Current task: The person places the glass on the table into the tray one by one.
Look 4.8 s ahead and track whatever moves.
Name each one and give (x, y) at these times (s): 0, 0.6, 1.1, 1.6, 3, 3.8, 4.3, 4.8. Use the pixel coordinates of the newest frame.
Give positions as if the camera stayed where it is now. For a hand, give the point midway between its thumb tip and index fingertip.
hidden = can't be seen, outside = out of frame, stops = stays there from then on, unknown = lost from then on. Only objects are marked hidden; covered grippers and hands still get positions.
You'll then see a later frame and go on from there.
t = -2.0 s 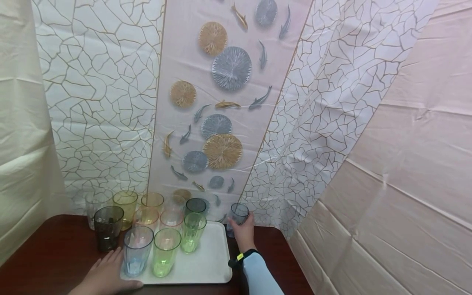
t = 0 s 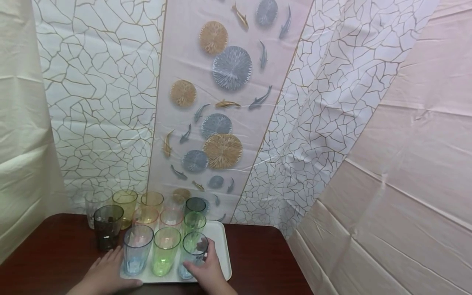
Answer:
dark smoky glass: (108, 227) (108, 227) (108, 227) (108, 227) (98, 245) (172, 260) (176, 261) (208, 257)
left hand: (138, 263) (138, 262) (138, 262) (103, 248) (103, 235) (173, 247) (179, 249) (155, 246)
right hand: (199, 246) (197, 246) (199, 247) (213, 257) (213, 261) (192, 248) (187, 251) (221, 247)

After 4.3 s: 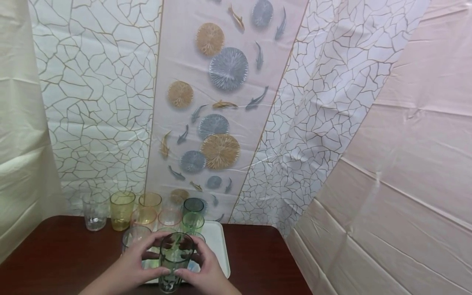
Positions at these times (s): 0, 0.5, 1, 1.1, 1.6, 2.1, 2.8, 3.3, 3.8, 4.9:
dark smoky glass: (175, 261) (207, 256) (225, 244) (225, 237) (219, 213) (215, 215) stops
left hand: (177, 248) (154, 246) (133, 249) (133, 250) (131, 250) (129, 251) (127, 252) (126, 249) (124, 249) (96, 204)
right hand: (185, 251) (219, 246) (236, 234) (235, 227) (228, 204) (223, 207) (222, 210) (229, 228) (227, 260) (225, 267)

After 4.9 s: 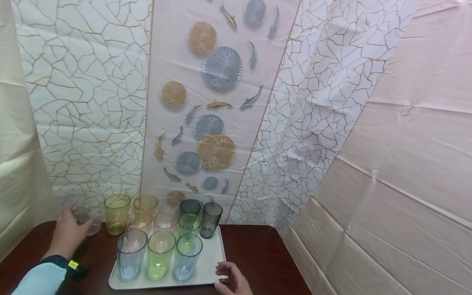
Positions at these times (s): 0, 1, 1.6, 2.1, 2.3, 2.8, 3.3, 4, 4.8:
clear colorless glass: (88, 215) (87, 234) (102, 253) (157, 260) (171, 264) (175, 266) (190, 264) (216, 243) (213, 232)
left hand: (89, 208) (90, 227) (111, 246) (162, 251) (175, 254) (180, 255) (154, 250) (115, 256) (108, 263)
right hand: (222, 269) (225, 268) (224, 259) (199, 252) (192, 254) (187, 257) (200, 258) (225, 236) (220, 225)

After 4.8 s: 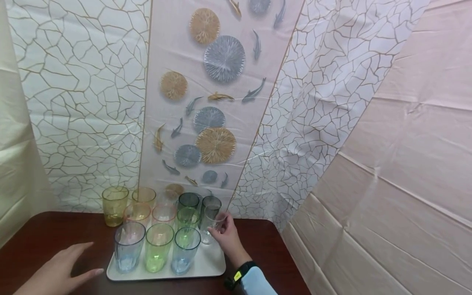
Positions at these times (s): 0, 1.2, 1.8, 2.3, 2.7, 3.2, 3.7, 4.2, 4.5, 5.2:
yellow glass: (114, 206) (114, 206) (114, 206) (114, 206) (115, 206) (108, 208) (88, 228) (97, 243) (120, 245) (175, 251)
left hand: (106, 255) (107, 256) (109, 258) (106, 214) (116, 198) (108, 202) (89, 222) (98, 232) (120, 235) (178, 243)
right hand: (219, 219) (226, 229) (219, 261) (218, 263) (220, 264) (221, 264) (225, 261) (224, 257) (217, 249) (187, 242)

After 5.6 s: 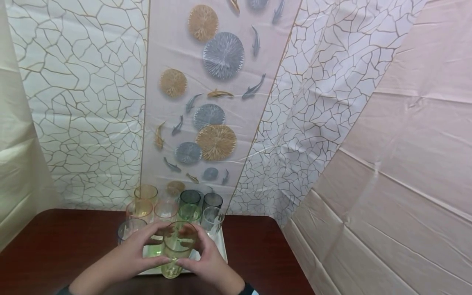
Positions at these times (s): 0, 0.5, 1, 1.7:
yellow glass: (177, 248) (209, 249) (220, 237) (213, 246)
left hand: (178, 240) (130, 232) (119, 237) (112, 247)
right hand: (187, 240) (217, 240) (228, 229) (220, 237)

